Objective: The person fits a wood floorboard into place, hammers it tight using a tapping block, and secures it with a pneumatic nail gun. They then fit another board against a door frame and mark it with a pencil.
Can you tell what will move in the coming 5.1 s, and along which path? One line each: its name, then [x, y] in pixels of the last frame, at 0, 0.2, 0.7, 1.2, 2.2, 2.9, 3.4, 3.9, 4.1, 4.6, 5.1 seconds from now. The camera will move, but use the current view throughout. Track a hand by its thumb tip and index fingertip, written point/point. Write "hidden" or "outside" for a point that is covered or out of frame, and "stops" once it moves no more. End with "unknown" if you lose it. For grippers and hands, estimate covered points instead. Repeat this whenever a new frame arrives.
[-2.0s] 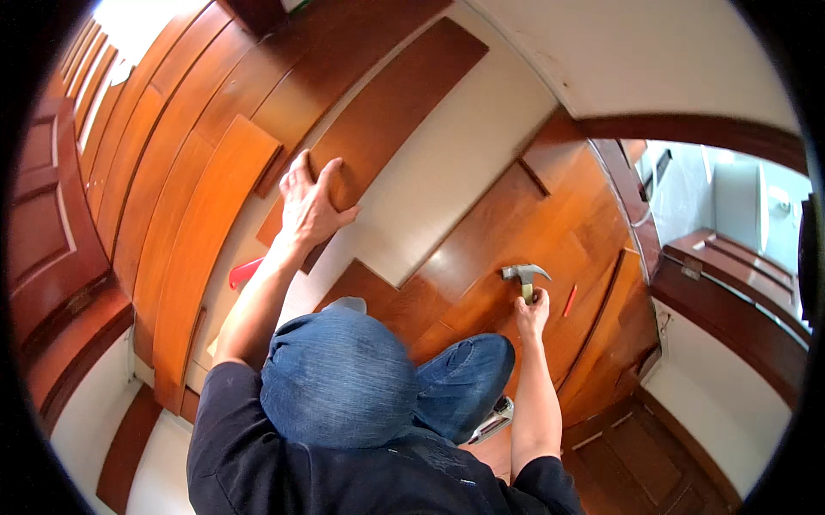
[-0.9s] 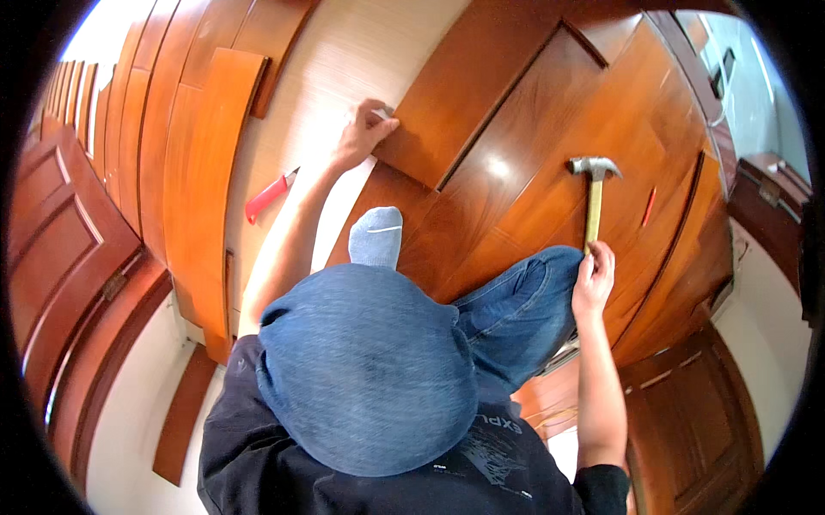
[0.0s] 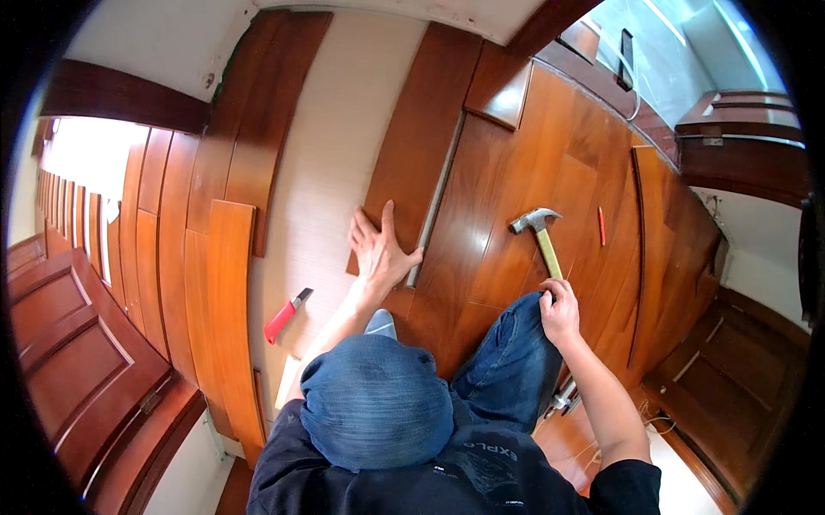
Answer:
long reddish-brown floorboard: [420, 144] [416, 139] [418, 169] [419, 171] [420, 141] [408, 176] [406, 189] [433, 173] [426, 171] [411, 171] [423, 133]
left hand: [419, 250]/[386, 200] [410, 250]/[383, 202] [389, 230]/[365, 204] [415, 198]/[397, 167] [425, 226]/[408, 190] [422, 230]/[415, 190] [351, 220]/[341, 197] [329, 239]/[332, 219] [324, 246]/[328, 226] [323, 249]/[325, 226] [351, 150]/[355, 129]
right hand: [548, 292]/[545, 287] [546, 291]/[543, 286] [550, 290]/[546, 285] [550, 290]/[546, 286] [547, 291]/[542, 287] [551, 291]/[546, 286] [552, 292]/[548, 287] [396, 239]/[379, 215] [388, 240]/[371, 219] [371, 146]/[371, 111] [416, 154]/[434, 121]

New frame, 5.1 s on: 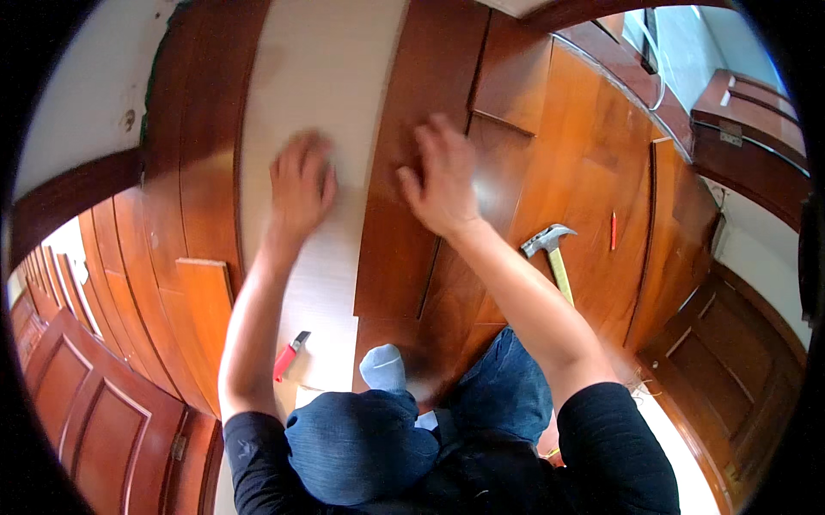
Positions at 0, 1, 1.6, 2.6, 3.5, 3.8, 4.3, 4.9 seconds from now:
long reddish-brown floorboard: [415, 148] [439, 84] stops
left hand: [323, 169]/[323, 142] [345, 58]/[333, 33] [341, 58]/[329, 33] [334, 52]/[318, 32] [333, 55]/[322, 31] stops
right hand: [406, 170]/[426, 127] [506, 137]/[531, 116] [458, 123]/[527, 120] [478, 134]/[468, 145] [491, 132]/[480, 147] [499, 128]/[489, 143] [502, 146]/[484, 152] [490, 140]/[475, 151]

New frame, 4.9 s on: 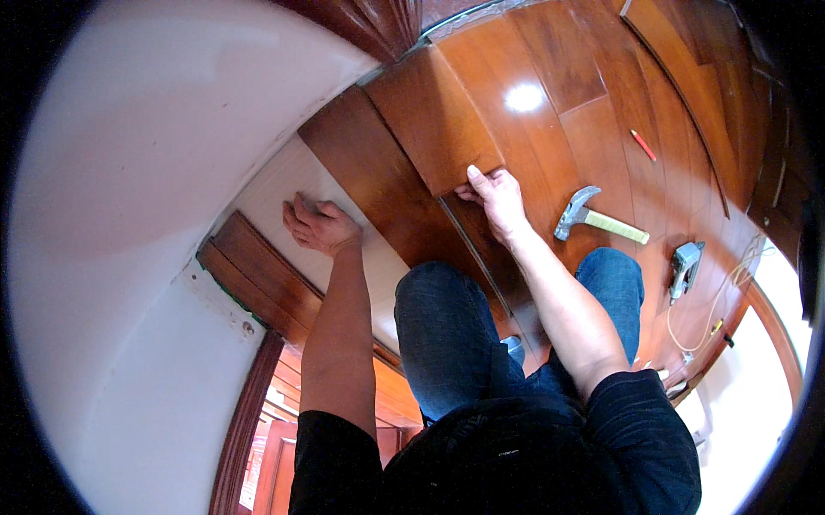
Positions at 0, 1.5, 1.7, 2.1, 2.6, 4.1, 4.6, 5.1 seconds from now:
short reddish-brown floorboard piece: [434, 121] [424, 113] [421, 112] [423, 110] [424, 110] [426, 111] [431, 111] [434, 120]
right hand: [469, 167]/[468, 177] [454, 152]/[461, 180] [450, 151]/[450, 181] [448, 152]/[449, 182] [456, 152]/[456, 182] [459, 151]/[459, 181] [450, 166]/[455, 178] [453, 174]/[453, 176]

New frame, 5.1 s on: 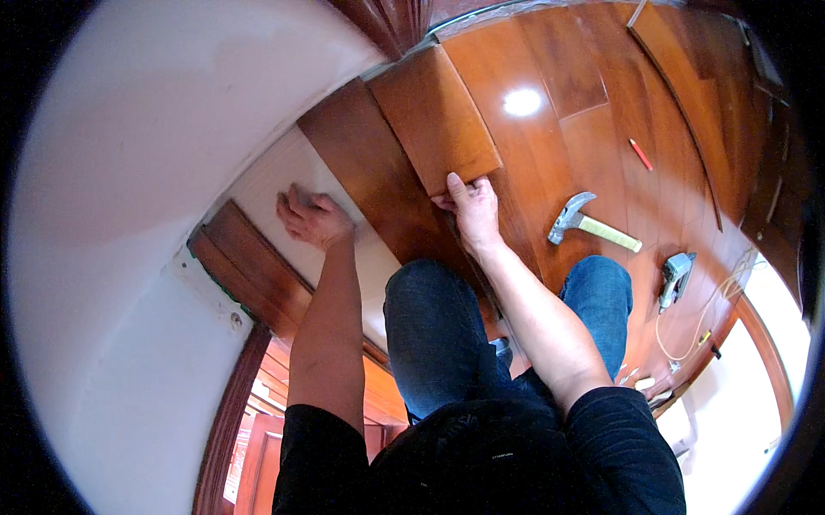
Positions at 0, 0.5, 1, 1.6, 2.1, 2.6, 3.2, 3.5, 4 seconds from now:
right hand: [450, 173]/[450, 175] [451, 175]/[453, 177] [453, 165]/[452, 183] [418, 151]/[446, 104] [399, 141]/[419, 86] [418, 128]/[446, 81] [597, 117]/[620, 103] stops

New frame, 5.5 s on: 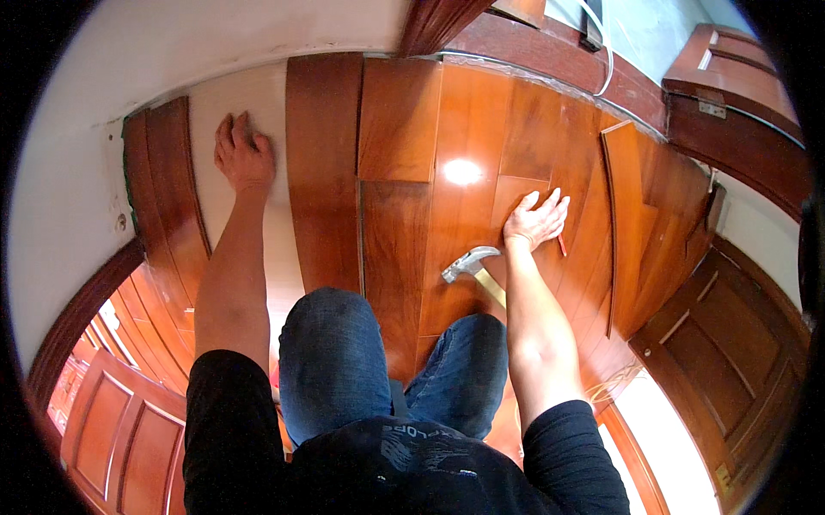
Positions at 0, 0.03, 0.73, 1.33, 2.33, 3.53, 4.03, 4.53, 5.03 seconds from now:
long reddish-brown floorboard: [324, 174] [324, 174] [324, 174] [324, 174] [324, 174] [342, 224] [315, 227] [263, 275] [257, 259]
left hand: [256, 133]/[243, 112] [256, 133]/[243, 112] [256, 133]/[244, 112] [258, 133]/[243, 112] [260, 134]/[238, 114] [322, 210]/[315, 196] [302, 243]/[291, 216] [233, 258]/[241, 240] [224, 269]/[208, 254]

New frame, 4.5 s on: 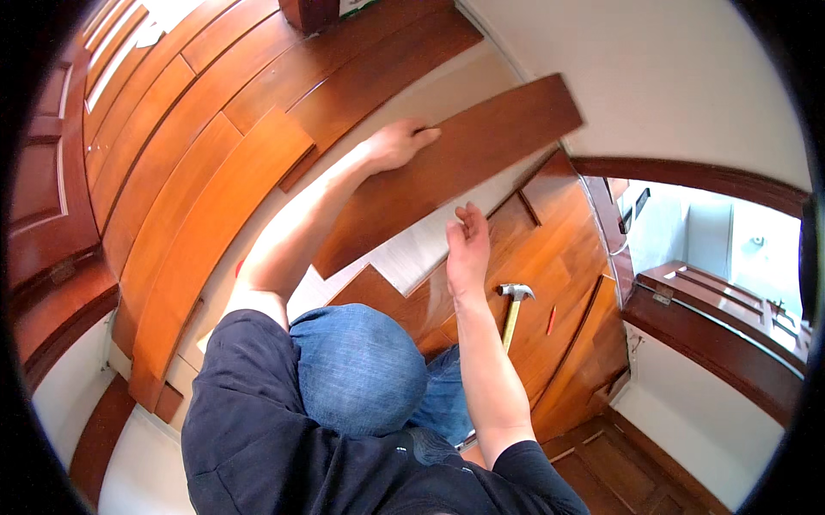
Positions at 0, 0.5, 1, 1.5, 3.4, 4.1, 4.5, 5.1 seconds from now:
long reddish-brown floorboard: [432, 167] [396, 150] stops
left hand: [438, 133]/[425, 133] [402, 129]/[397, 107] unknown
right hand: [449, 222]/[464, 205] [501, 359]/[513, 349] [513, 354]/[520, 344] [503, 350]/[502, 347] [518, 432]/[535, 412] [503, 396]/[499, 394] stops

